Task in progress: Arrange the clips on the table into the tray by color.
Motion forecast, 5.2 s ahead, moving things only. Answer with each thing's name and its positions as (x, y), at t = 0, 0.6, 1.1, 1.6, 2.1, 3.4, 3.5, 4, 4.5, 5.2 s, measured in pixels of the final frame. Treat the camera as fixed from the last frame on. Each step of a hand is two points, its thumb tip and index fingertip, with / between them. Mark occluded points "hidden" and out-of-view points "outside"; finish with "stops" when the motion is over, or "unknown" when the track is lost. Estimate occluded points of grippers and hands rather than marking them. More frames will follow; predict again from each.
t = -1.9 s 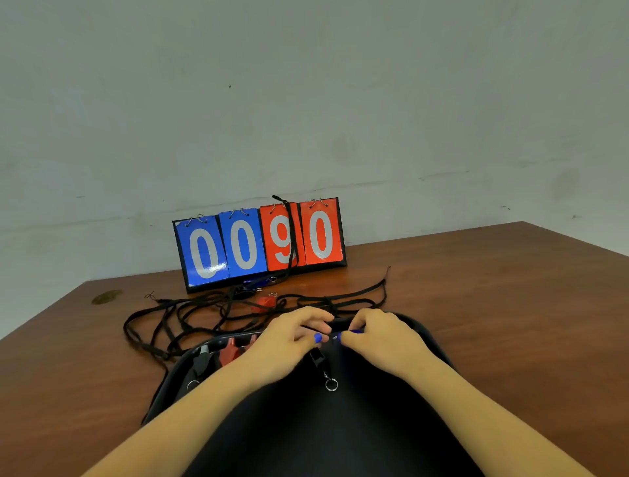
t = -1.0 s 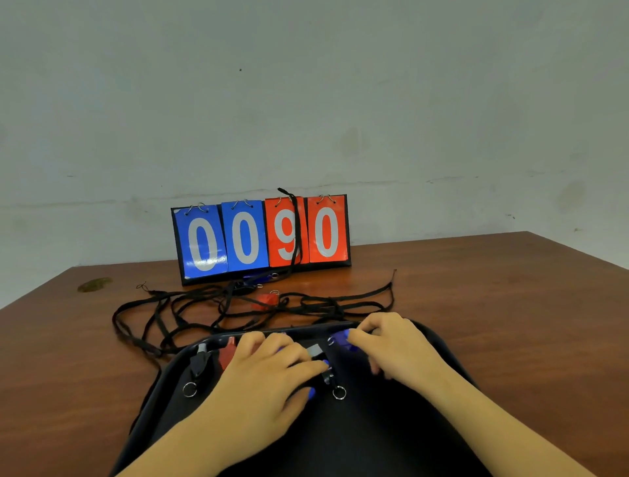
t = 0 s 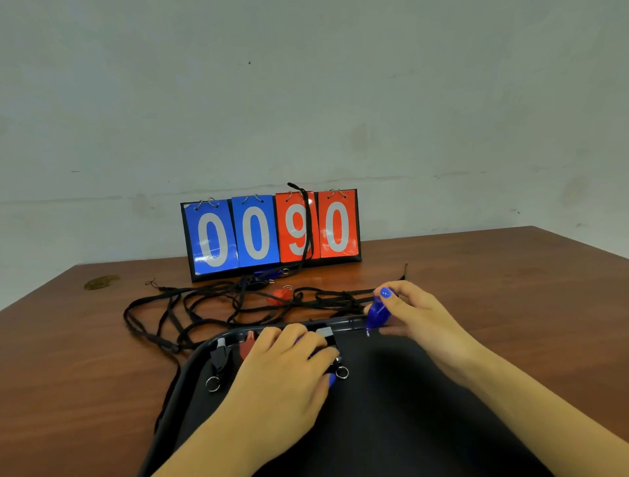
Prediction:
blue whistle: (377, 314) (389, 323) (380, 329) (381, 327) hidden hidden hidden (368, 351) (363, 349) (355, 339)
left hand: (331, 386)/(334, 374) (306, 389)/(332, 366) (315, 388)/(329, 364) (319, 375)/(321, 351) (328, 386)/(327, 360) (323, 383)/(319, 355) (320, 383)/(316, 354) (324, 384)/(323, 354) (312, 368)/(312, 338) (310, 384)/(329, 358)
right hand: (377, 293)/(366, 291) (368, 336)/(368, 310) (357, 321)/(365, 313) (358, 323)/(371, 320) (354, 331)/(359, 333) (354, 338)/(363, 335) (353, 339)/(364, 333) (358, 343)/(361, 326) (362, 339)/(358, 326) (348, 340)/(352, 324)

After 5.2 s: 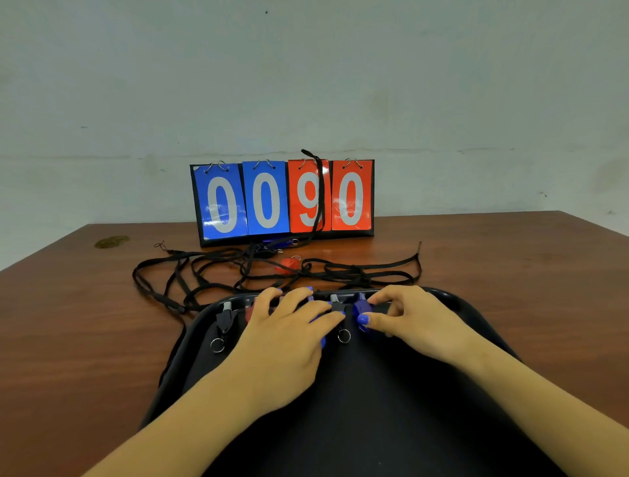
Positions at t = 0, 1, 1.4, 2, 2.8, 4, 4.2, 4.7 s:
black whistle: (262, 253) (262, 253) (262, 253) (262, 253) (228, 287) (197, 266) (192, 265) (229, 255)
blue whistle: (278, 244) (278, 244) (278, 244) (273, 244) (243, 276) (291, 206) (316, 193) (416, 276)
left hand: (315, 352)/(335, 329) (208, 252)/(217, 243) (172, 271)/(187, 267) (180, 276)/(194, 272) (189, 269)/(197, 245) (160, 257)/(170, 254) (159, 262)/(167, 258) (208, 249)/(213, 236)
right hand: (356, 311)/(360, 297) (382, 278)/(377, 292) (333, 251)/(332, 250) (263, 243)/(268, 234) (238, 277)/(226, 268) (283, 213)/(289, 195) (308, 193)/(313, 179) (410, 274)/(404, 262)

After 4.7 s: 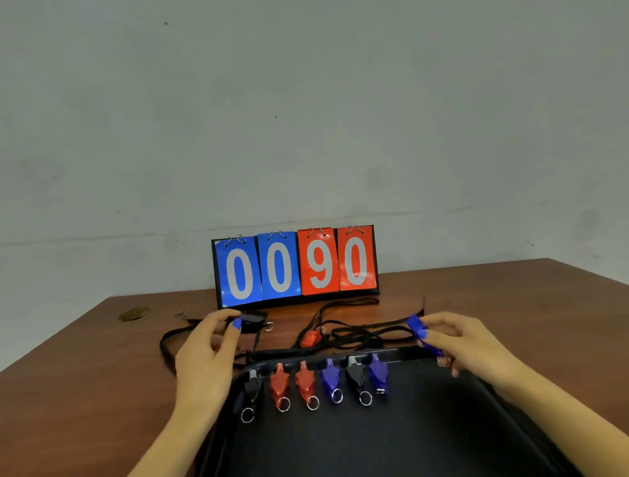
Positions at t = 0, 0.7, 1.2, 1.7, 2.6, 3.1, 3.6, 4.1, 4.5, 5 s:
black whistle: (252, 323) (408, 391) (403, 379) (401, 377) (401, 378) (406, 380) (404, 371) (412, 369) stops
blue whistle: (424, 333) (432, 365) (433, 361) hidden hidden (429, 372) (434, 367) stops
left hand: (237, 320)/(241, 307) (416, 360)/(428, 358) (404, 334)/(414, 331) (381, 406)/(371, 396) (389, 409)/(375, 411) (374, 384)/(377, 379) (402, 411)/(411, 398) (410, 422)/(413, 391) (413, 418)/(409, 399) (411, 416)/(401, 386)
right hand: (419, 332)/(412, 321) (420, 363)/(427, 349) (423, 353)/(430, 349) (401, 361)/(382, 343) (397, 373)/(371, 348) (398, 367)/(388, 353) (407, 364)/(405, 359) (423, 356)/(425, 352) (424, 364)/(434, 361) (425, 358)/(434, 358)

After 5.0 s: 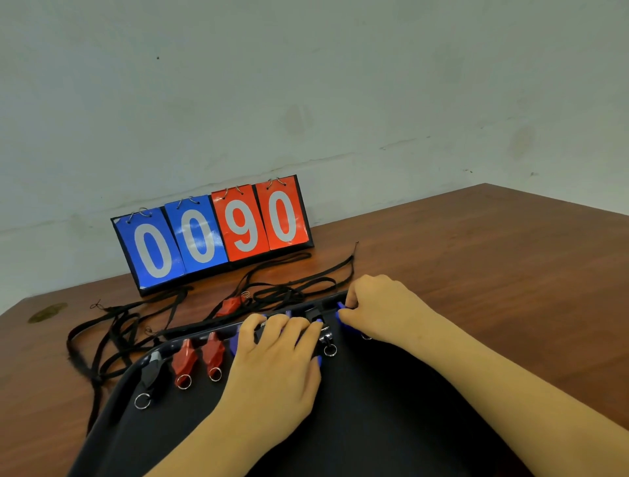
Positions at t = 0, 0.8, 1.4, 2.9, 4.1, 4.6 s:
left hand: (313, 369)/(312, 339) (317, 368)/(321, 348) (335, 372)/(334, 341) (259, 319)/(259, 286) (144, 258)/(143, 236) (113, 347)/(119, 355)
right hand: (335, 307)/(348, 305) (336, 309)/(338, 297) (345, 298)/(346, 296) (338, 324)/(338, 300) (330, 281)/(333, 279) (239, 283)/(238, 283)

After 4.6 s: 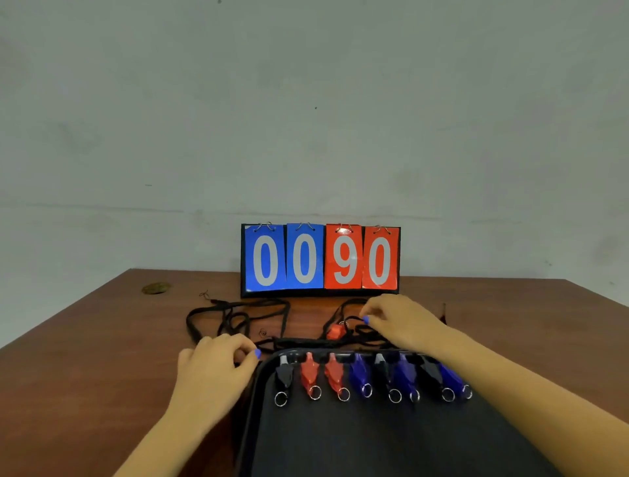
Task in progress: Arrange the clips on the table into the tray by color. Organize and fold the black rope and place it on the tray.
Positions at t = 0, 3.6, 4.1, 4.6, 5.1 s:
black tray: (398, 431) (393, 456) (383, 420) (389, 411) (389, 411)
black rope lanyard: (195, 331) (195, 331) (195, 331) (195, 331) (198, 347)
right hand: (363, 314)/(355, 314) (500, 375)/(514, 392) (476, 343)/(489, 358) (472, 326)/(479, 332) (348, 375)/(334, 371)

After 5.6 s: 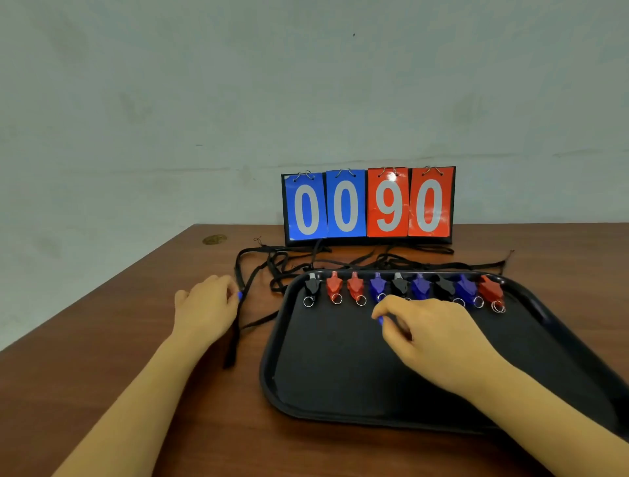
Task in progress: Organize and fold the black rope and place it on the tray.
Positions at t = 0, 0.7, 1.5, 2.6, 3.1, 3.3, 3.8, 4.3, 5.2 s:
black rope lanyard: hidden (352, 292) (410, 294) (400, 273) (414, 318) (412, 327) stops
black rope lanyard: (241, 295) (244, 312) (244, 312) (244, 312) (244, 312) (244, 312) (244, 312) (265, 291) (247, 311)
left hand: (235, 284)/(237, 291) (340, 296)/(351, 300) (375, 328)/(382, 336) (288, 286)/(294, 295) (280, 305)/(284, 314) (271, 302)/(282, 307) (264, 304)/(277, 307) (258, 286)/(267, 297) (247, 318)/(229, 329)
right hand: (376, 310)/(362, 304) (380, 309)/(368, 258) (417, 267)/(403, 256) (518, 255)/(525, 260) (601, 332)/(594, 337) (604, 334)/(589, 337) (590, 330)/(555, 308) (496, 284)/(489, 271) (401, 323)/(389, 275)

